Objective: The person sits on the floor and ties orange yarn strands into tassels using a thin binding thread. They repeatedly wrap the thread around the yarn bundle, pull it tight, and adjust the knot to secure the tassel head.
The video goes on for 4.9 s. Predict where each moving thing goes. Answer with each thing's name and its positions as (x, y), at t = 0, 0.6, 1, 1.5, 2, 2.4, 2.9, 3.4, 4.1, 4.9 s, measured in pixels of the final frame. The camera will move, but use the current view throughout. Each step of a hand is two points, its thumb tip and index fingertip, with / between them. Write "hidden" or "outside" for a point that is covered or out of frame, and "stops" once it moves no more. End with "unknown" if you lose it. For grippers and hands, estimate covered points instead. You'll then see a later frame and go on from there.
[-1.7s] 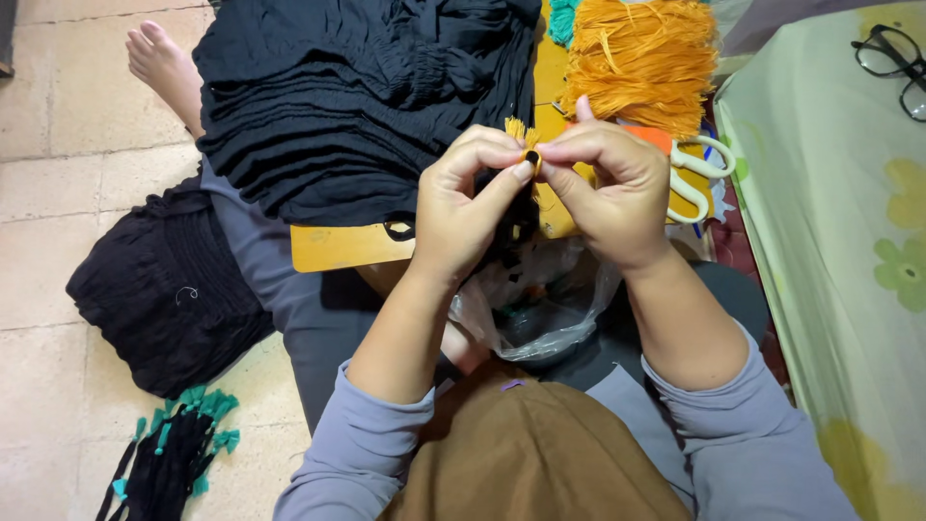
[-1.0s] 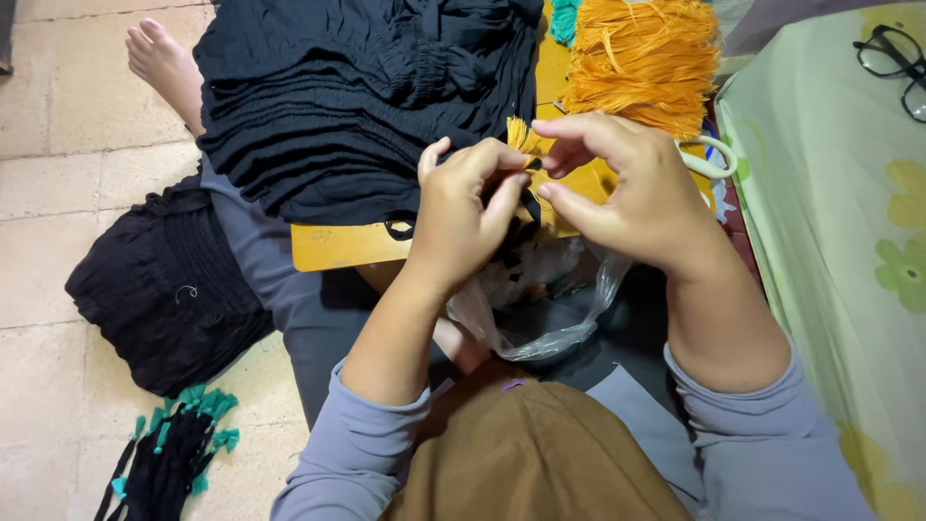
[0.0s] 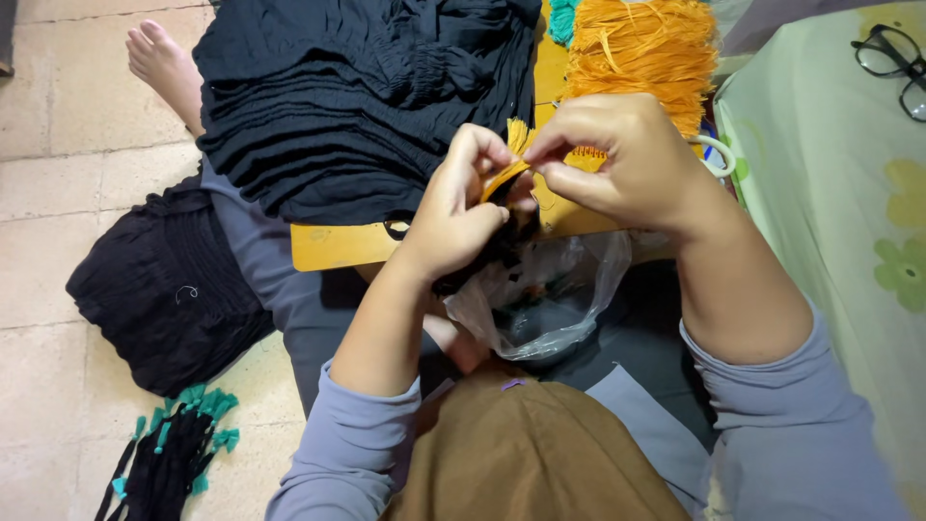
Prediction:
orange yarn tassel: (512, 162) (514, 152) (517, 149) (512, 151) (524, 150) (530, 162) (522, 150) (531, 160) (517, 150) (520, 151)
thin orange binding thread: hidden hidden hidden (525, 174) (503, 136) (515, 120) (529, 122) (516, 116) (524, 160) (527, 165)
left hand: (503, 189)/(502, 158) (512, 159)/(518, 180) (514, 160)/(522, 175) (503, 150)/(510, 162) (525, 163)/(534, 175) (528, 180)/(534, 193) (514, 157)/(528, 170) (526, 174)/(535, 186) (508, 141)/(515, 146) (514, 147)/(518, 159)
right hand: (544, 160)/(536, 160) (534, 157)/(525, 160) (526, 150)/(520, 159) (553, 211)/(556, 201) (530, 154)/(538, 148) (524, 146)/(531, 140) (546, 151)/(559, 149) (529, 147)/(539, 142) (538, 165)/(537, 165) (541, 154)/(533, 156)

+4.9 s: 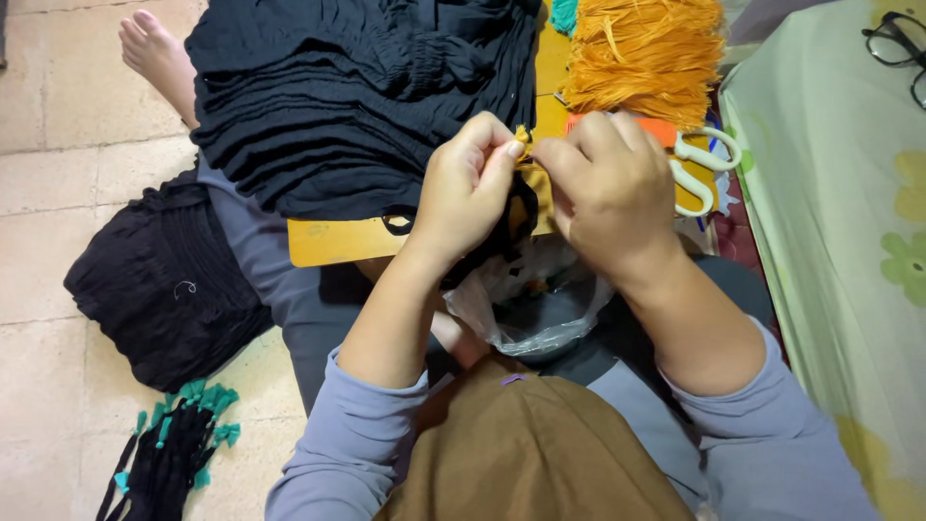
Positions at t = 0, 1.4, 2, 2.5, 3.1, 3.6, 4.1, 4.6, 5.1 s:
orange yarn tassel: (521, 143) (510, 160) (510, 162) (533, 156) (519, 155) (542, 153) (532, 144) (569, 191) (548, 169)
thin orange binding thread: (528, 158) (497, 134) (523, 169) (533, 127) (525, 162) (544, 140) hidden hidden hidden
left hand: (514, 140)/(519, 152) (479, 106)/(489, 116) (451, 101)/(464, 108) (524, 158)/(533, 167) (508, 140)/(522, 155) (533, 163)/(538, 171) (525, 135)/(533, 151) (556, 185)/(562, 192) (535, 163)/(543, 177)
right hand: (543, 146)/(535, 148) (554, 165)/(537, 171) (544, 152)/(534, 165) (541, 94)/(527, 99) (543, 185)/(528, 173) (552, 125)/(535, 130) (531, 169)/(525, 184) (554, 136)/(548, 137) (551, 151)/(542, 129)

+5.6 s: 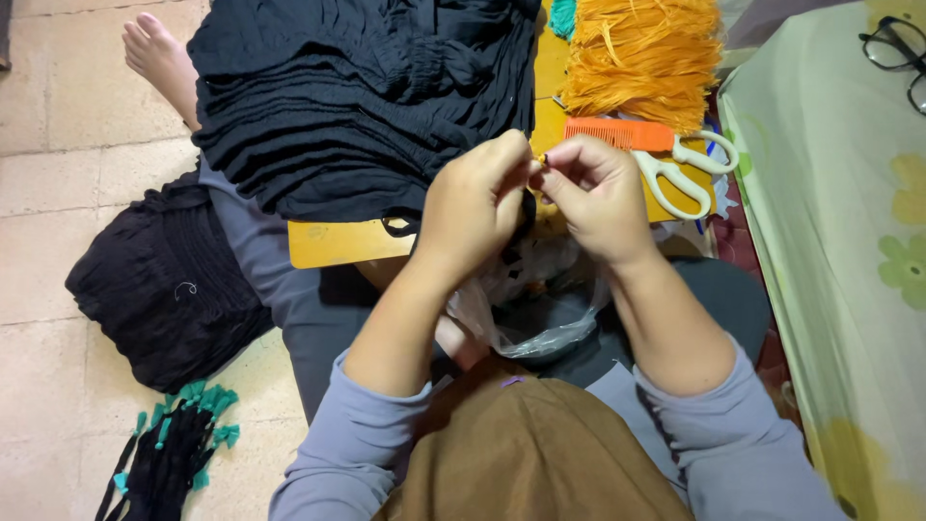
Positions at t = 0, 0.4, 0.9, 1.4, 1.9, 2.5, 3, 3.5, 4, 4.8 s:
orange yarn tassel: (538, 164) (527, 153) (530, 148) (524, 148) (525, 149) (526, 160) (518, 175) (517, 185) (520, 188) (511, 184)
left hand: (539, 167)/(531, 174) (517, 140)/(526, 155) (513, 151)/(525, 155) (541, 141)/(512, 153) (522, 148)/(521, 159) (529, 165)/(528, 161) (519, 171)/(521, 177) (516, 178)/(517, 186) (515, 173)/(518, 187) (510, 178)/(506, 198)
right hand: (533, 171)/(538, 164) (534, 152)/(527, 156) (538, 132)/(538, 144) (541, 132)/(538, 140) (523, 140)/(522, 145) (540, 157)/(538, 160) (524, 165)/(516, 159) (521, 183)/(524, 181) (524, 170)/(525, 172) (519, 174)/(518, 168)

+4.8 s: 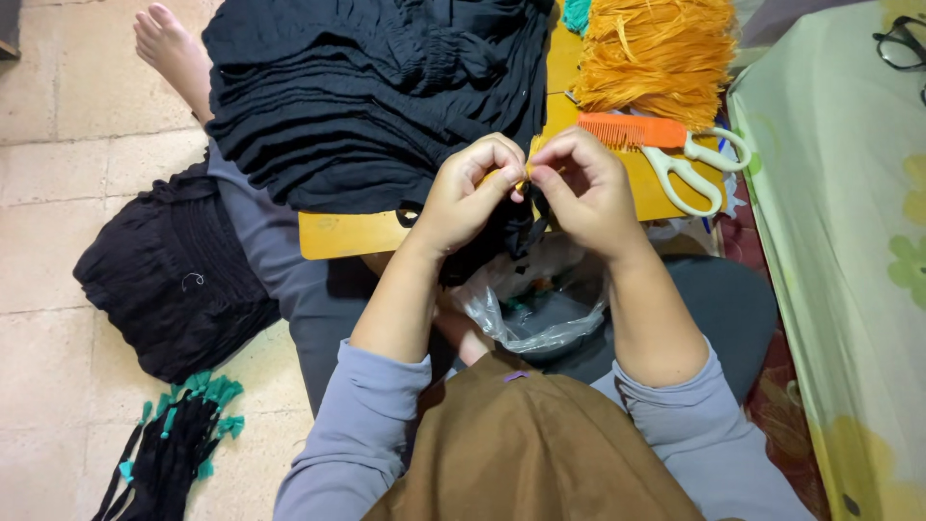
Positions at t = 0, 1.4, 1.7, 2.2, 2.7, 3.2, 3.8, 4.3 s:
orange yarn tassel: (522, 174) (521, 169) (524, 168) (519, 161) (511, 167) (514, 166) (522, 171) (551, 153)
black fabric drawstring: (538, 205) (524, 206) (525, 209) (526, 204) (520, 213) (524, 210) (524, 207) (527, 214)
left hand: (522, 167)/(518, 187) (503, 146)/(510, 153) (519, 149)/(523, 147) (509, 154)/(515, 154) (508, 152)/(507, 157) (504, 155)/(506, 166) (493, 150)/(494, 165) (527, 170)/(536, 145)
right hand: (531, 164)/(530, 157) (538, 159)/(535, 168) (535, 157)/(533, 164) (518, 147)/(515, 134) (508, 153)/(514, 157) (514, 153)/(509, 155) (532, 154)/(526, 170) (560, 95)/(554, 112)

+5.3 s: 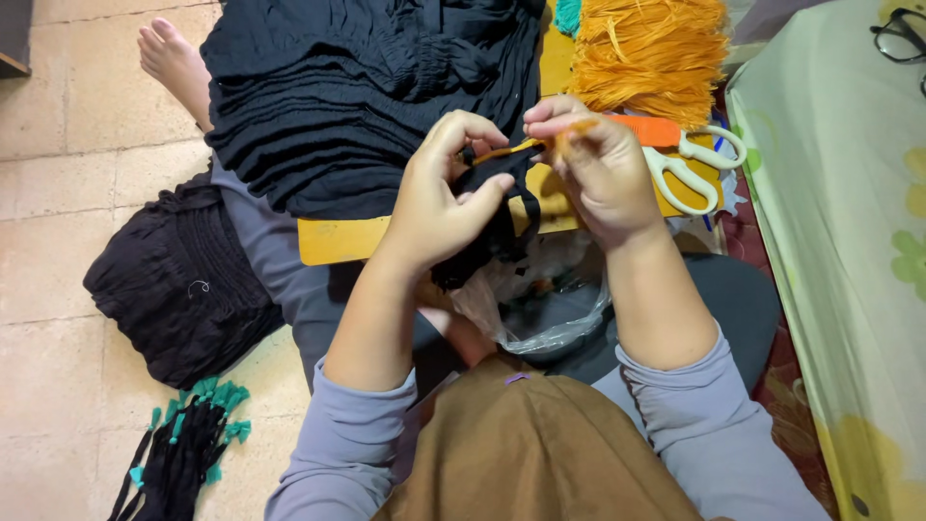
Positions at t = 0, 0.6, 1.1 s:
orange yarn tassel: (570, 136) (535, 160) (529, 184)
left hand: (510, 178)/(502, 143) (507, 159)/(500, 163) (516, 169)/(505, 175)
right hand: (559, 135)/(532, 128) (558, 143)/(544, 178) (515, 189)/(492, 124)

